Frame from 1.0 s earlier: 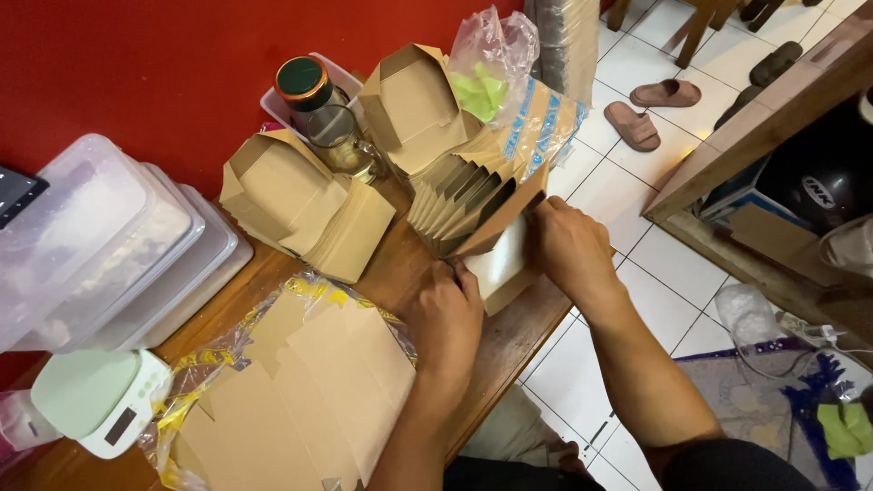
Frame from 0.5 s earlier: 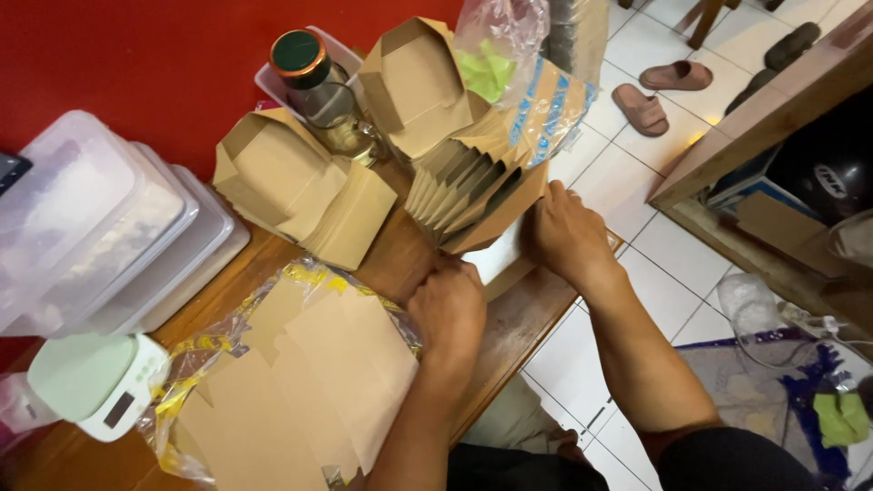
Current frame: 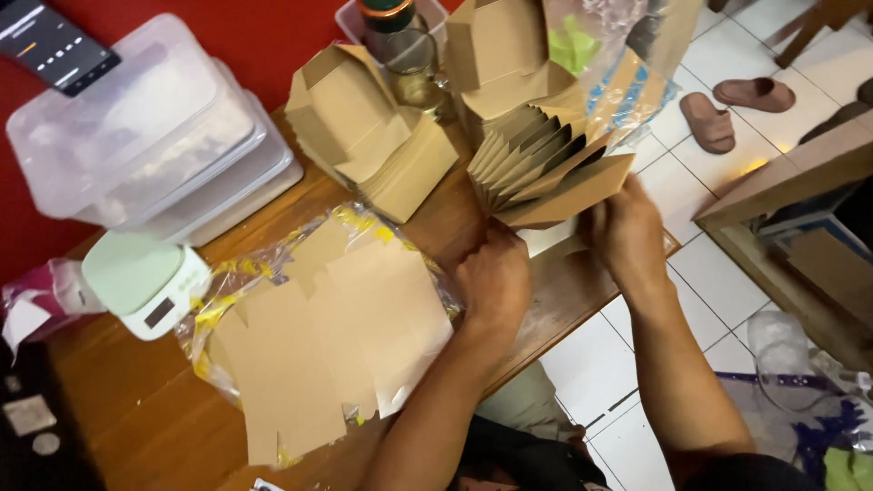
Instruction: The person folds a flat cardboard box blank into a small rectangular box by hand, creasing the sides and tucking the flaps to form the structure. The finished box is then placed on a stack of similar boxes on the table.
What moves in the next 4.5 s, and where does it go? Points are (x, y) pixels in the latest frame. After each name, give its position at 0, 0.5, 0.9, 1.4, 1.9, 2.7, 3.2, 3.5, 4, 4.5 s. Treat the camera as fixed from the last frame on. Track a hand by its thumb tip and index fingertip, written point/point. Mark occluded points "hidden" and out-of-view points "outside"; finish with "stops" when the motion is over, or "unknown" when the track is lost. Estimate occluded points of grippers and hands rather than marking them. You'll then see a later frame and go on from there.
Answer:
fanned stack of nested brown cardboard boxes: (543, 184) (542, 179) (540, 175) (532, 178) (525, 182) (504, 193) (503, 190) stops
left hand: (503, 244)/(498, 250) (507, 234)/(503, 244) (506, 235)/(505, 246) (500, 255)/(498, 255) (494, 237)/(488, 249) (549, 246)/(542, 250) (547, 258)/(548, 259) (556, 250)/(547, 256) (551, 256)/(545, 257) (551, 260)/(545, 248)
right hand: (593, 195)/(594, 189) (586, 190)/(590, 181) (585, 185)/(595, 173) (585, 191)/(596, 192) (575, 190)/(586, 183) (552, 208)/(563, 218) (546, 210)/(563, 211) (562, 202)/(569, 200) (561, 212)/(564, 210) (563, 211)/(563, 199)

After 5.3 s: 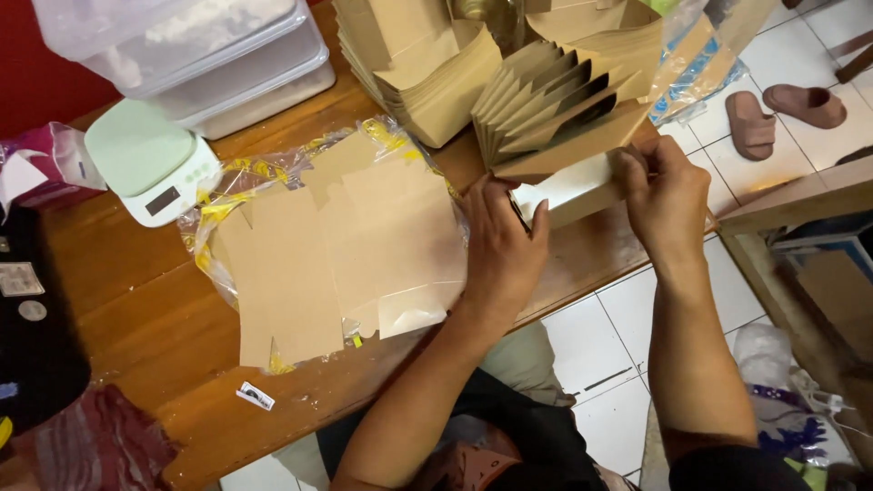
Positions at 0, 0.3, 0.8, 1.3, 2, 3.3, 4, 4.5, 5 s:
fanned stack of nested brown cardboard boxes: (557, 134) (571, 134) (562, 134) (557, 133) (559, 139) (542, 143) (532, 147) stops
left hand: (544, 201)/(514, 187) (526, 205)/(496, 174) (524, 213)/(504, 174) (530, 217)/(496, 183) (472, 167)/(479, 118) (556, 210)/(557, 203) (538, 224)/(530, 224) (538, 221)/(533, 219) (528, 216)/(527, 212)
right hand: (624, 157)/(630, 159) (651, 187)/(647, 181) (623, 171)/(626, 164) (595, 149)/(600, 137) (603, 182)/(643, 139) (561, 205)/(597, 156) (552, 212)/(595, 145) (572, 199)/(593, 159) (546, 191)/(589, 137)

